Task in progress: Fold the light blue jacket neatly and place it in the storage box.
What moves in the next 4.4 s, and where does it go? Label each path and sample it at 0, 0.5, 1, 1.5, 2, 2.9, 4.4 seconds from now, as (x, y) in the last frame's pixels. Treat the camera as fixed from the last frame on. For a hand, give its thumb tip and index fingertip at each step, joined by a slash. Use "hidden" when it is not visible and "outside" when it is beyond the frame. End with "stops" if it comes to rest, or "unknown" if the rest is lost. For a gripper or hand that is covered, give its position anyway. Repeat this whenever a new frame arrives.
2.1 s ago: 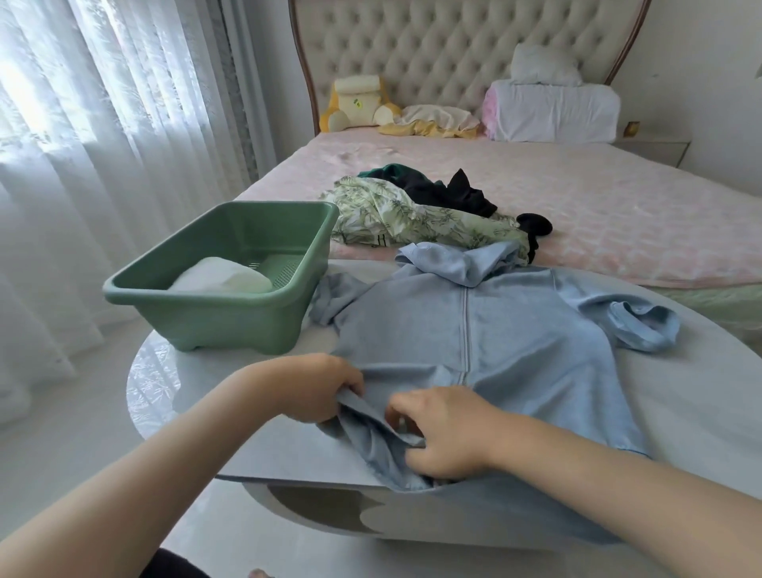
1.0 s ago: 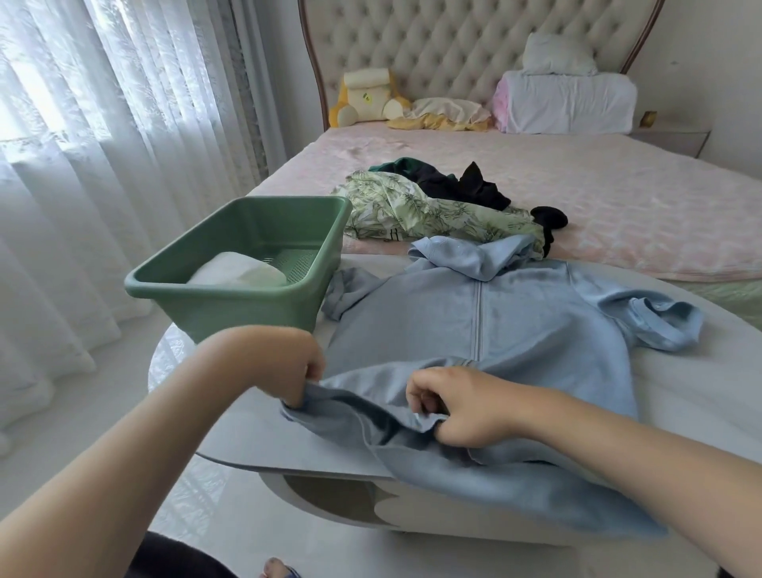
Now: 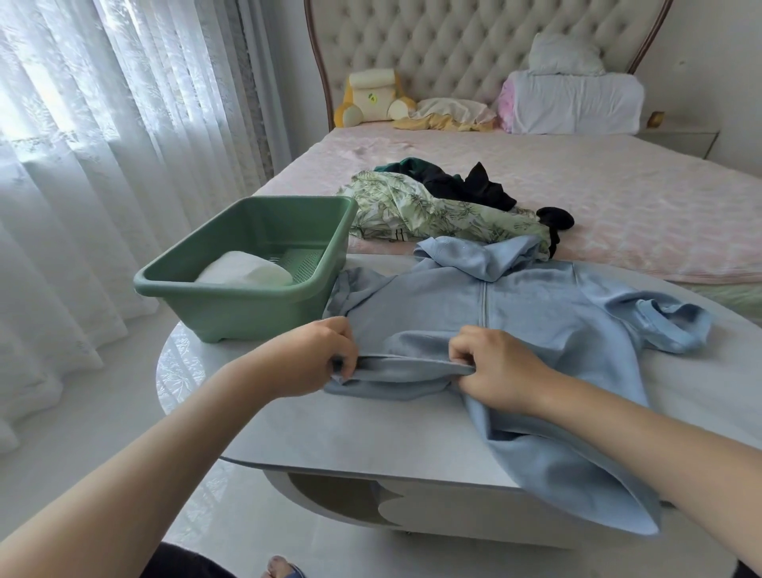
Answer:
light blue jacket: (500, 328) (496, 309) (494, 344) (494, 346) (485, 361) (499, 368) (488, 360)
left hand: (326, 362)/(349, 376) (345, 317)/(345, 337) (325, 428)/(335, 395) (353, 336)/(352, 343) (329, 444)/(314, 447) (488, 474)/(466, 448) (453, 270)/(472, 262)
right hand: (461, 376)/(471, 372) (451, 355)/(471, 354) (424, 406)/(416, 396) (421, 435)/(416, 410) (422, 433)/(417, 450) (528, 507)/(505, 468) (506, 285)/(488, 274)

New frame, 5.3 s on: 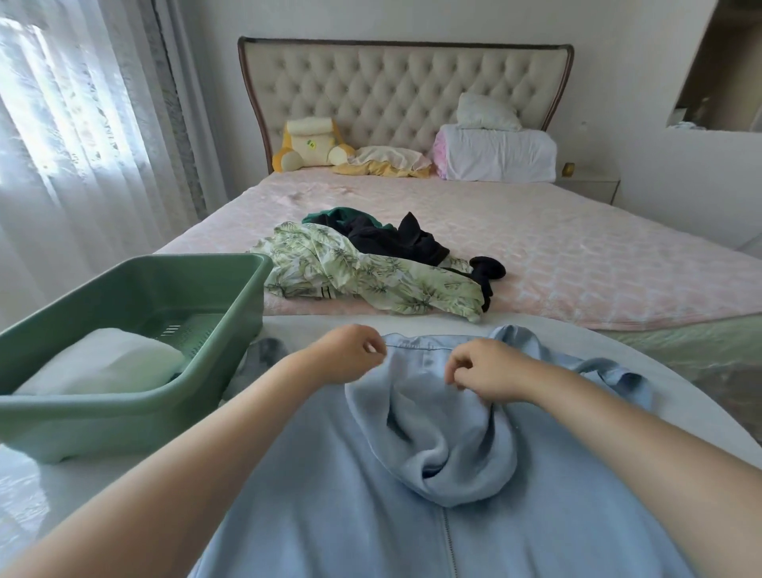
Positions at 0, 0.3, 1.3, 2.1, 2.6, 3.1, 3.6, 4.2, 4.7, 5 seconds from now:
light blue jacket: (443, 483) (443, 472) (431, 439) (431, 442) (432, 450) (429, 449) (431, 452) (423, 452) (434, 460) (435, 453)
left hand: (381, 353)/(384, 356) (362, 353)/(373, 330) (390, 372)/(421, 370) (351, 331)/(363, 333) (439, 403)/(432, 363) (401, 373)/(382, 336) (282, 305)/(295, 289) (247, 324)/(266, 298) (360, 354)/(344, 366) (310, 317)/(302, 324)
right hand: (460, 371)/(445, 384) (471, 369)/(464, 362) (453, 348)/(424, 359) (448, 330)/(446, 338) (454, 361)/(433, 338) (416, 364)/(408, 332) (352, 343)/(334, 336) (293, 331)/(272, 337) (382, 356)/(368, 327) (387, 338)/(385, 317)

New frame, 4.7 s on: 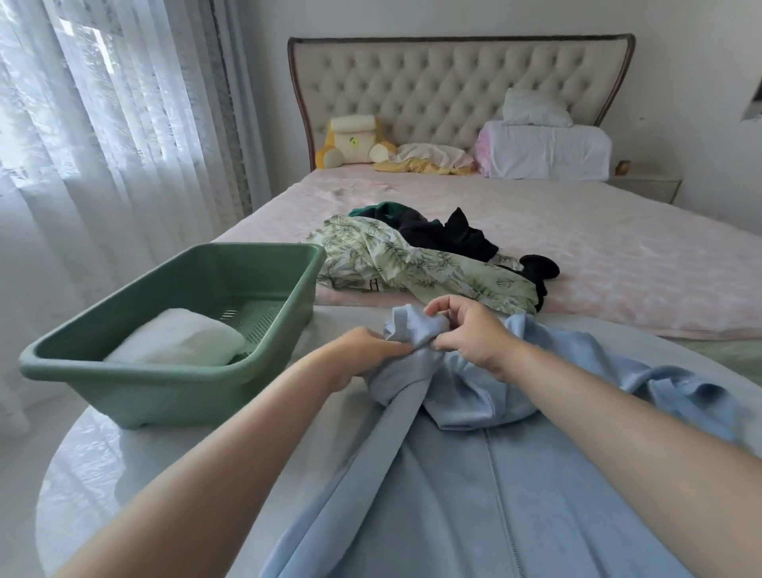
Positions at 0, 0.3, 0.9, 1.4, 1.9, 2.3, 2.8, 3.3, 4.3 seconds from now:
light blue jacket: (491, 459) (490, 452) (491, 450) (483, 447) (482, 445) (480, 450) (486, 452) (520, 483) (513, 471)
left hand: (416, 346)/(398, 357) (367, 307)/(357, 314) (401, 335)/(424, 337) (358, 302)/(363, 284) (417, 377)/(405, 334) (407, 359)/(392, 330) (501, 348)/(501, 322) (655, 430)/(646, 393) (543, 351)/(555, 343)
right hand: (437, 350)/(425, 320) (443, 332)/(440, 311) (482, 343)/(468, 344) (455, 330)/(452, 313) (417, 357)/(415, 339) (418, 375)/(417, 334) (532, 361)/(519, 333) (672, 400)/(680, 394) (649, 343)/(615, 335)

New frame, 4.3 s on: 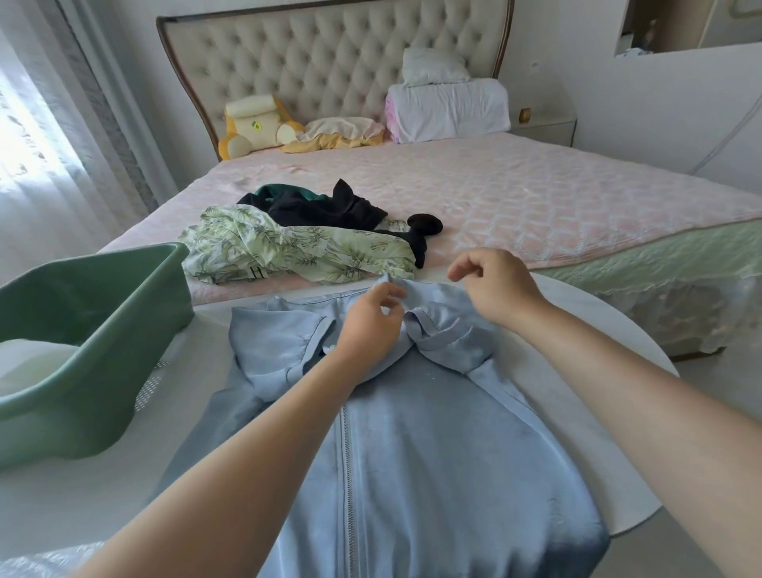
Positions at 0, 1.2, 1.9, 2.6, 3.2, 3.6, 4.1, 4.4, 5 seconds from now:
light blue jacket: (375, 423) (377, 412) (368, 416) (357, 383) (345, 382) (346, 383) (362, 379) (372, 374) (386, 374)
left hand: (395, 305)/(407, 295) (366, 299)/(376, 282) (320, 312)/(335, 299) (280, 324)/(294, 299) (236, 310)/(230, 303) (245, 311)/(241, 304) (313, 284)/(307, 263) (280, 282)/(299, 270) (350, 314)/(346, 287)
right hand: (478, 278)/(448, 277) (415, 345)/(419, 311) (394, 321)/(394, 296) (336, 306)/(343, 288) (307, 293)/(304, 282) (279, 335)/(286, 312) (327, 292)/(328, 268) (337, 300)/(339, 315) (384, 303)/(380, 293)

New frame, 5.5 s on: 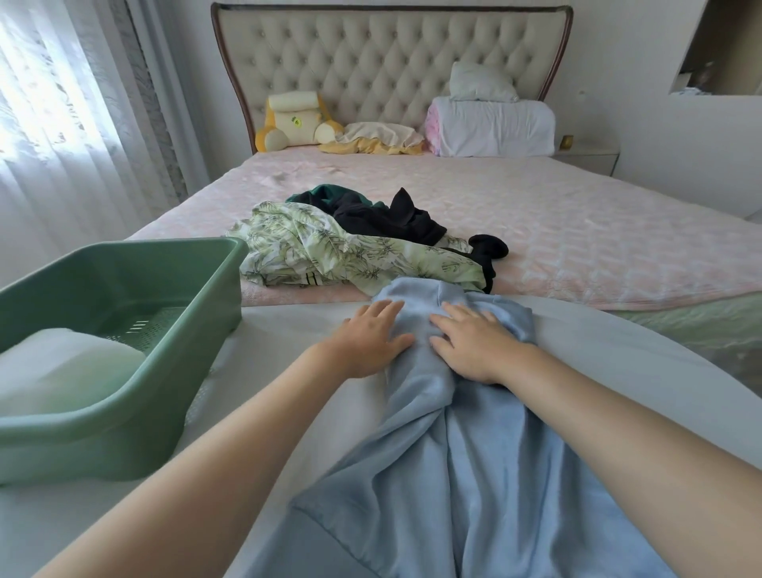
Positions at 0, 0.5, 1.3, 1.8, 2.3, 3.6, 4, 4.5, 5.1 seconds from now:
light blue jacket: (462, 427) (469, 489) (509, 491) (507, 510) (499, 494) (473, 439) (443, 429) (436, 418) (433, 418)
left hand: (413, 334)/(400, 299) (394, 435)/(368, 426) outside outside/(491, 484) (438, 395)/(445, 367) (427, 313)/(427, 306) (380, 316)/(380, 310) (417, 311)/(430, 293) (388, 317)/(395, 293)
right hand: (432, 335)/(430, 314) (447, 465)/(448, 453) (494, 429)/(495, 429) outside/(494, 427) (488, 417)/(468, 400) (497, 306)/(501, 303) (451, 306)/(440, 293) (423, 328)/(430, 289) (414, 341)/(413, 307)

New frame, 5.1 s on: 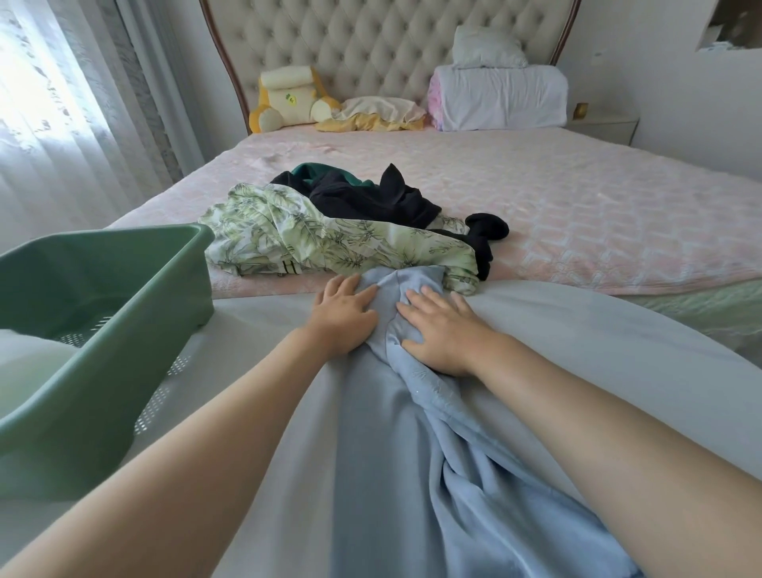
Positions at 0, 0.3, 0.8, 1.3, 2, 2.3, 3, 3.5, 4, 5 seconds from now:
light blue jacket: (419, 420) (429, 434) (460, 504) (472, 576) (431, 543) (412, 546) (410, 483) (395, 448) (400, 421) (398, 473)
left hand: (370, 309)/(378, 281) (377, 333)/(395, 315) (443, 500)/(445, 487) outside outside outside/(303, 561) (364, 344)/(348, 368) (333, 334)/(341, 311) (399, 342)/(382, 303) (402, 569)/(391, 428)
right hand: (396, 336)/(398, 297) (412, 334)/(417, 299) (514, 487)/(509, 472) (512, 569)/outside outside/(429, 511) (407, 561)/(401, 431) (407, 417)/(413, 343) (391, 373)/(395, 319) (400, 334)/(404, 296) (396, 486)/(390, 412)

